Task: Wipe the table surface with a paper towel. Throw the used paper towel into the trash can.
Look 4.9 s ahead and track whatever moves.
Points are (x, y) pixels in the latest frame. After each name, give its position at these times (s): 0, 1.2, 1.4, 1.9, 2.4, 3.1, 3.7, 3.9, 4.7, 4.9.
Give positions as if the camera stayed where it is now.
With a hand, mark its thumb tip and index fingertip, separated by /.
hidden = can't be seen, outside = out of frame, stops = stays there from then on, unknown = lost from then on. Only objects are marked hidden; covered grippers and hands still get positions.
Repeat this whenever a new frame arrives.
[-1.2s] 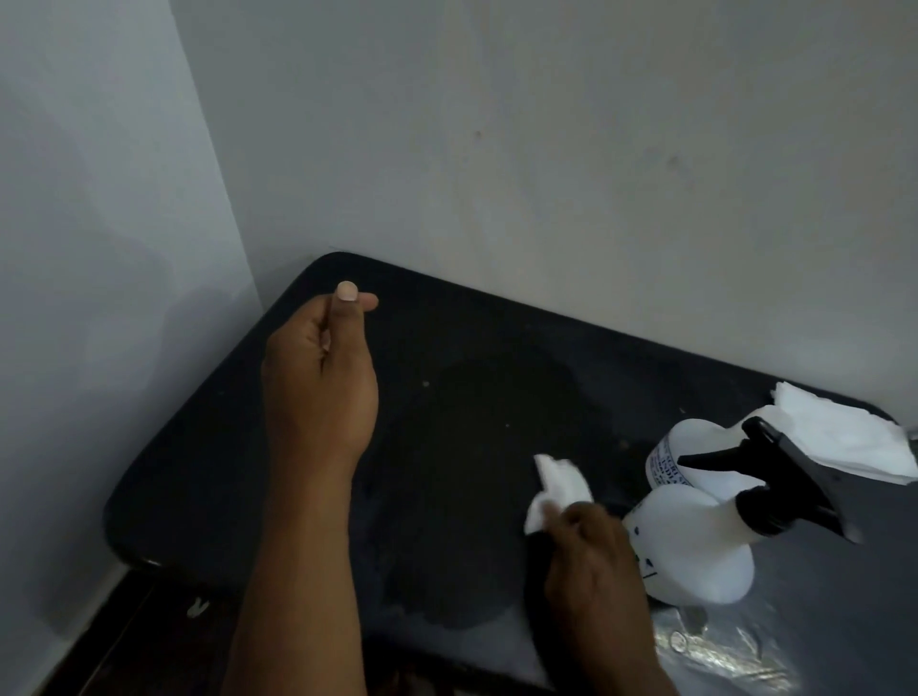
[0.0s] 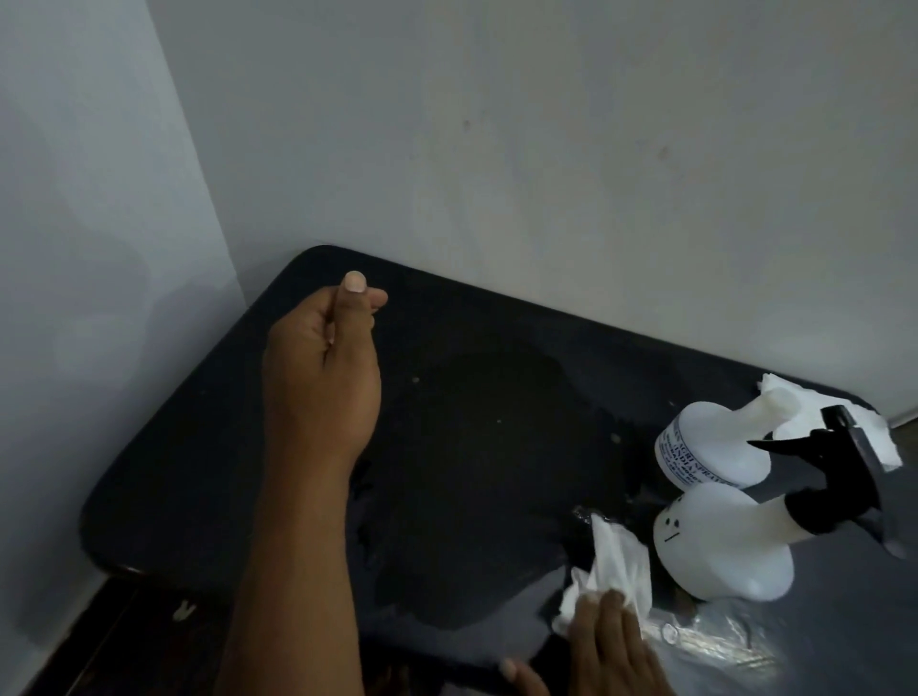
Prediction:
crumpled white paper towel: (608, 571) (524, 394) (538, 356) (566, 379) (687, 479) (758, 410) (783, 373) (906, 382) outside outside
left hand: (339, 272)/(385, 291) (328, 273)/(368, 288) (302, 274)/(346, 290) (297, 275)/(335, 282) (390, 278)/(429, 302) (575, 388)/(554, 397) (634, 369)/(628, 347) (685, 376)/(683, 355) (691, 373)/(722, 356) (697, 373)/(705, 360)
right hand: (521, 617)/(553, 671) (519, 454)/(525, 423) (520, 392)/(540, 370) unknown

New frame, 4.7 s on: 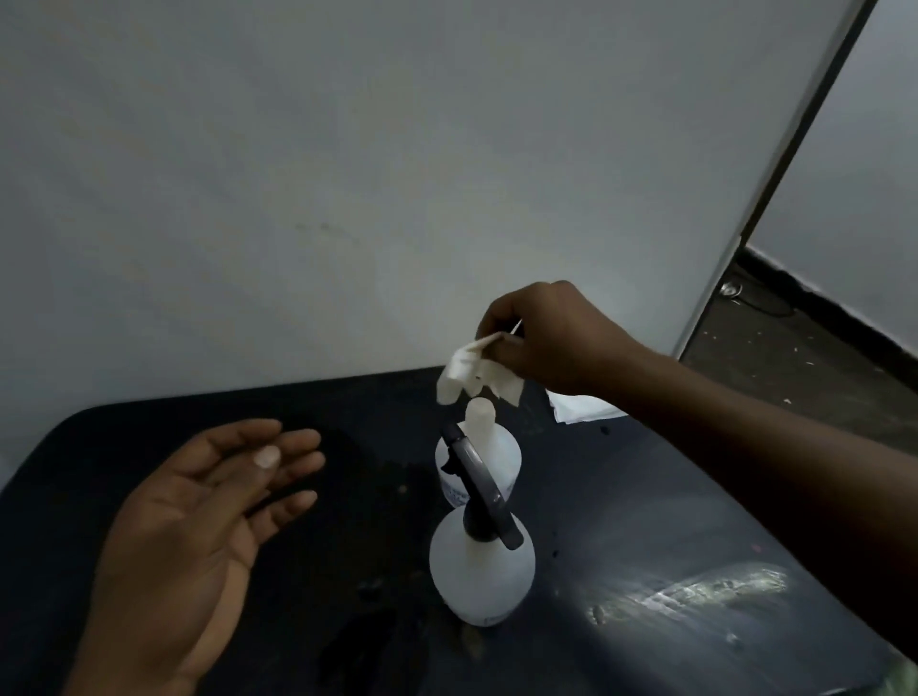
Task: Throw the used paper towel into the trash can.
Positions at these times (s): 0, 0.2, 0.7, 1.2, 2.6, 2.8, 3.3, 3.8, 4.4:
crumpled white paper towel: (479, 372) (482, 374) (480, 409) (715, 221) outside outside stops
white plastic bottle without a cap: (482, 451) (482, 451) (491, 459) (578, 319) (829, 462) (827, 456) (853, 494) (880, 524) (816, 589)
left hand: (262, 467)/(281, 440) (279, 459)/(292, 441) (405, 391)/(407, 374) (634, 362)/(603, 258) outside/(870, 429) outside/(870, 429) outside/(862, 463) (916, 522)/(831, 443) (866, 425)/(824, 395)
right hand: (490, 341)/(479, 345) (499, 353)/(491, 356) (475, 418)/(465, 387) (647, 236)/(643, 224) (867, 567)/(881, 578) (861, 568)/(878, 587) outside outside (848, 566)/(849, 542)

